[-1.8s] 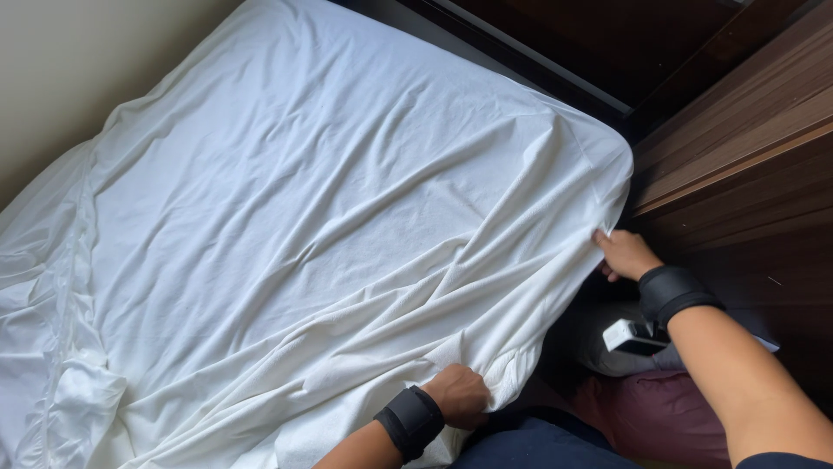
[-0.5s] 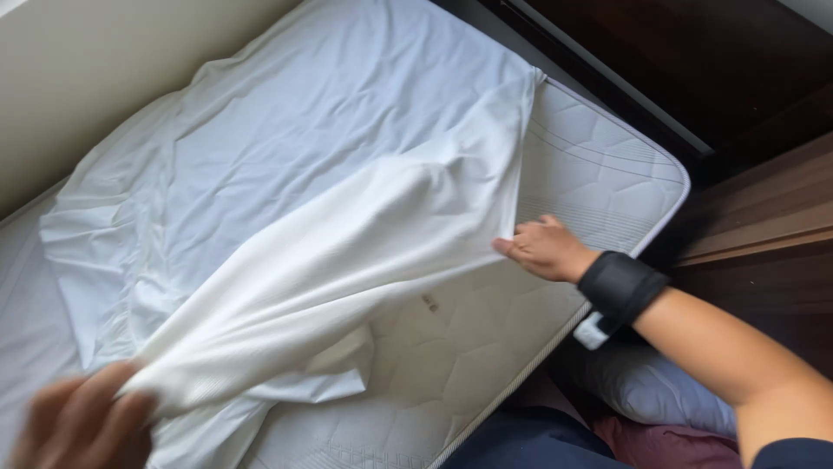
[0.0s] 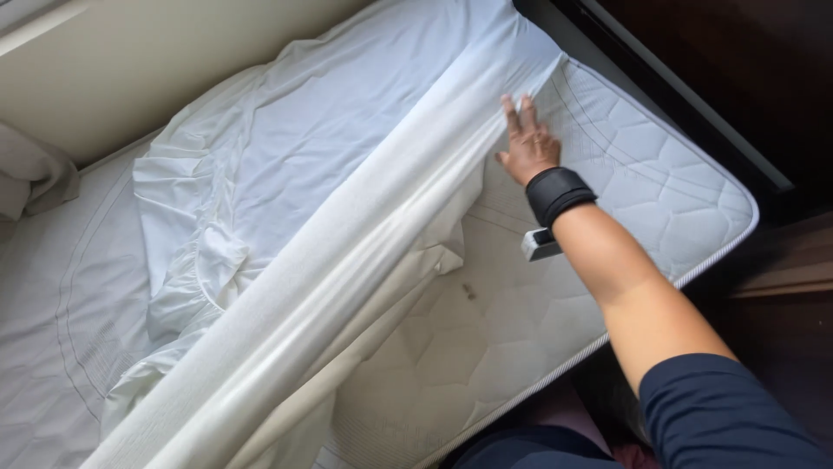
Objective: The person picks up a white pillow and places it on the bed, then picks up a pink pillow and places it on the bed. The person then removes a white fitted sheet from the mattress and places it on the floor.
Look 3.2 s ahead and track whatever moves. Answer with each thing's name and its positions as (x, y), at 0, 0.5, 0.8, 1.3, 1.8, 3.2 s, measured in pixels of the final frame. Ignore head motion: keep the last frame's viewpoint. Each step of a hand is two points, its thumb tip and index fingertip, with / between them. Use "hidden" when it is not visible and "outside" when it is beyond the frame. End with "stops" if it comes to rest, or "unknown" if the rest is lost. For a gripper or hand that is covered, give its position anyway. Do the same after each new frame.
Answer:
white fitted sheet: (347, 203) (331, 212) (334, 232) (332, 228) (320, 229) (290, 288)
right hand: (499, 156)/(501, 99) (540, 199)/(533, 196) (494, 257)/(482, 258) (479, 305)/(476, 295) (472, 199)/(448, 194) (450, 303)/(424, 286)

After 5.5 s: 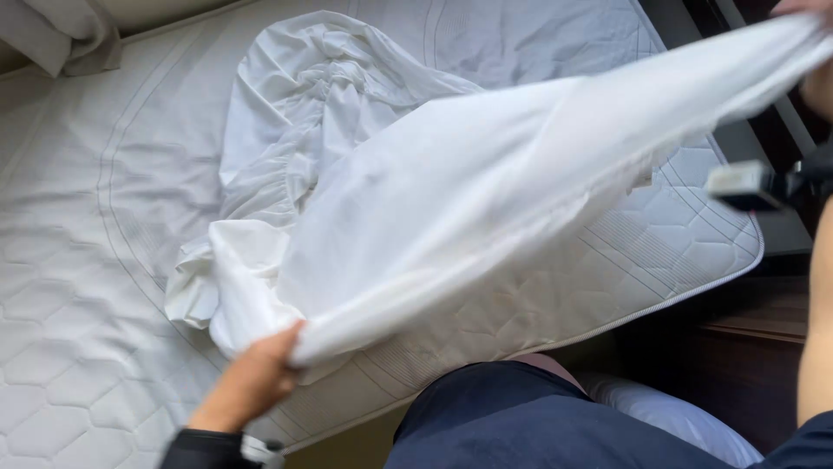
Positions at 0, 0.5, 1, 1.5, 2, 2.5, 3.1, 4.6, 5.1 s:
white fitted sheet: (391, 202) (401, 223) (393, 236) (394, 234) (390, 224) (349, 159) (379, 163) (349, 71) (345, 74)
left hand: (287, 369)/(300, 323) (386, 352)/(384, 333) (350, 303)/(354, 260) (367, 390)/(350, 369) (330, 331)/(313, 325) (83, 410)/(69, 385) (226, 172)/(217, 167) (292, 2)/outside (271, 6)/outside

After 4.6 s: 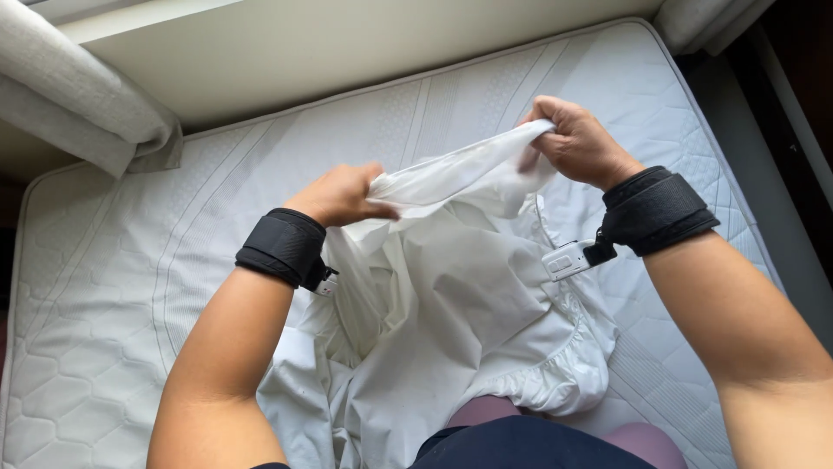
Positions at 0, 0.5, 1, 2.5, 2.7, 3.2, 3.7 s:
white fitted sheet: (436, 293) (431, 294) (498, 256) (559, 161) (552, 151) (568, 133) (540, 152)
left hand: (381, 204)/(378, 182) (362, 220)/(361, 199) (423, 139)/(424, 123) (495, 69)/(502, 67) (476, 66)/(487, 64) (513, 27)/(523, 23) (474, 68)/(489, 64)
right hand: (517, 144)/(521, 141) (550, 160)/(544, 167) (668, 154)/(654, 150) (680, 139)/(652, 116) (677, 116)/(652, 88) (745, 78)/(708, 59) (694, 101)/(658, 91)

